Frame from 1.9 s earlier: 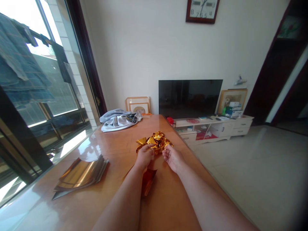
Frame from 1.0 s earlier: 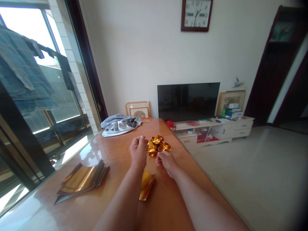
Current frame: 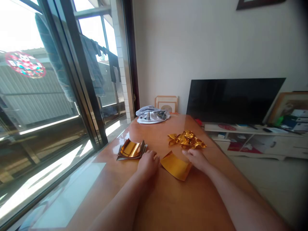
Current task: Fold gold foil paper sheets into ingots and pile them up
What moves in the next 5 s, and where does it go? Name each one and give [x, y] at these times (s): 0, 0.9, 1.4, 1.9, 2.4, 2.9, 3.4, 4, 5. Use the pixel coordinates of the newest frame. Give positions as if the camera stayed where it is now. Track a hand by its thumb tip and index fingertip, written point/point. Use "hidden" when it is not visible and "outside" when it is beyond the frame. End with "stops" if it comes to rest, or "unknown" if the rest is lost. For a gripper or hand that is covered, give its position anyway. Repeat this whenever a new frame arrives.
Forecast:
white-backed gold foil sheet: [176, 166] [172, 159] [176, 155] [172, 157] [173, 176] [174, 179] [179, 173] [181, 171] [181, 171]
left hand: [159, 156]/[160, 158] [159, 154]/[158, 156] [162, 158]/[159, 159] [157, 147]/[162, 157] [169, 153]/[171, 155] [171, 167]/[172, 157] [176, 172]/[177, 175] [178, 189]/[177, 185] [182, 186]/[176, 187]
right hand: [185, 152]/[190, 158] [181, 154]/[182, 159] [183, 156]/[181, 154] [185, 168]/[182, 166] [187, 196]/[177, 188] [186, 196]/[179, 188] [187, 189]/[184, 187] [191, 190]/[190, 183] [197, 182]/[199, 187]

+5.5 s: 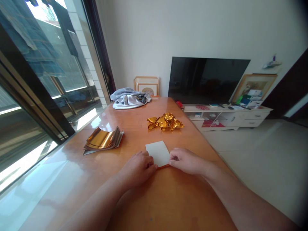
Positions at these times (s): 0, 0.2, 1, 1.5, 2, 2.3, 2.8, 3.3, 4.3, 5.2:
left hand: [156, 167]/[151, 172] [155, 166]/[150, 172] [154, 166]/[149, 170] [153, 167]/[150, 170] [157, 167]/[169, 169] [155, 168]/[169, 169] [157, 168]/[168, 169] [156, 169]/[165, 171] [149, 173]/[149, 182] [150, 172]/[152, 177]
right hand: [171, 163]/[173, 165] [171, 162]/[173, 165] [169, 163]/[174, 164] [170, 163]/[174, 164] [170, 163]/[175, 162] [171, 163]/[178, 161] [174, 165]/[175, 168] [172, 179]/[168, 166] [177, 177]/[174, 168] [173, 175]/[175, 175]

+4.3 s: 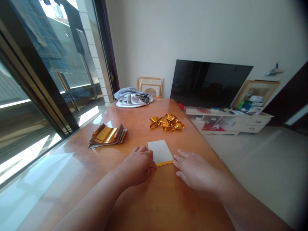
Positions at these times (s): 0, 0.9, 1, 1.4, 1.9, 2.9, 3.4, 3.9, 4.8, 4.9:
white-backed gold foil sheet: [160, 153] [160, 152] [161, 152] [161, 153] [161, 149] [149, 131] [157, 146] [158, 148] [156, 149] [155, 149]
left hand: [151, 167]/[151, 176] [152, 166]/[154, 171] [152, 166]/[154, 171] [152, 166]/[154, 171] [150, 156]/[153, 155] [146, 143]/[146, 143] [157, 159]/[159, 161] [157, 161]/[159, 163] [150, 159]/[150, 160] [150, 159]/[149, 161]
right hand: [178, 173]/[175, 165] [174, 171]/[175, 171] [176, 169]/[177, 171] [182, 155]/[184, 162] [176, 159]/[176, 160] [168, 150]/[168, 153] [166, 162]/[165, 158] [167, 160]/[165, 163] [168, 155]/[169, 160] [167, 155]/[169, 160]

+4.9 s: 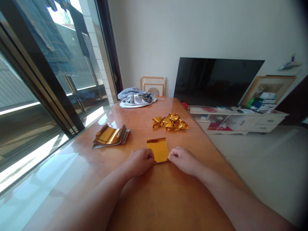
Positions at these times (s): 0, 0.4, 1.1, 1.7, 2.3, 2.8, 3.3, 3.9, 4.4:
left hand: [152, 160]/[152, 163] [152, 161]/[152, 164] [151, 162]/[152, 163] [151, 163]/[153, 164] [149, 163]/[154, 161] [160, 164]/[166, 163] [165, 165]/[162, 168] [164, 165]/[161, 168] [160, 167]/[166, 165]
right hand: [170, 157]/[172, 161] [172, 157]/[173, 161] [172, 158]/[173, 160] [171, 158]/[174, 160] [171, 158]/[174, 161] [171, 158]/[173, 160] [178, 155]/[178, 157] [180, 173]/[169, 159] [181, 174]/[171, 161]

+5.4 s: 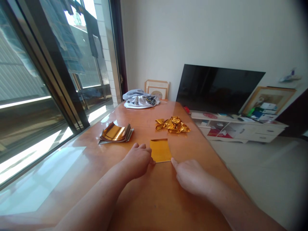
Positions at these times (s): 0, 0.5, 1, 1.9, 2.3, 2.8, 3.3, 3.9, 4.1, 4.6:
white-backed gold foil sheet: [160, 151] [162, 150] [162, 150] [165, 144] [164, 140] [169, 141] [172, 148] [163, 150] stops
left hand: [149, 163]/[154, 167] [153, 157]/[158, 160] [161, 165]/[161, 171] [154, 147]/[155, 147] [164, 147]/[160, 148] [160, 146]/[157, 147] [163, 156]/[165, 157] [164, 163]/[164, 165] [163, 162]/[164, 164] [156, 161]/[159, 163]
right hand: [181, 172]/[171, 161] [181, 172]/[171, 161] [183, 166]/[179, 167] [172, 153]/[174, 154] [168, 155]/[170, 155] [169, 153]/[170, 155] [171, 153]/[167, 148] [172, 164]/[172, 159] [173, 164]/[172, 163] [171, 159]/[174, 164]

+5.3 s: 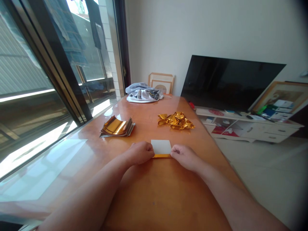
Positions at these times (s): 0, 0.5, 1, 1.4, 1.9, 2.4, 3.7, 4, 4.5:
left hand: [152, 154]/[150, 158] [153, 154]/[149, 157] [153, 155]/[150, 156] [153, 156]/[151, 156] [153, 155]/[149, 158] [153, 155]/[151, 157] [165, 162]/[163, 162] [161, 164]/[167, 160] [161, 164]/[164, 161]
right hand: [172, 154]/[174, 157] [173, 154]/[175, 158] [174, 156]/[175, 158] [173, 157]/[176, 159] [174, 157]/[175, 158] [174, 157]/[176, 159] [180, 152]/[180, 155] [173, 165]/[167, 159] [180, 169]/[172, 157]

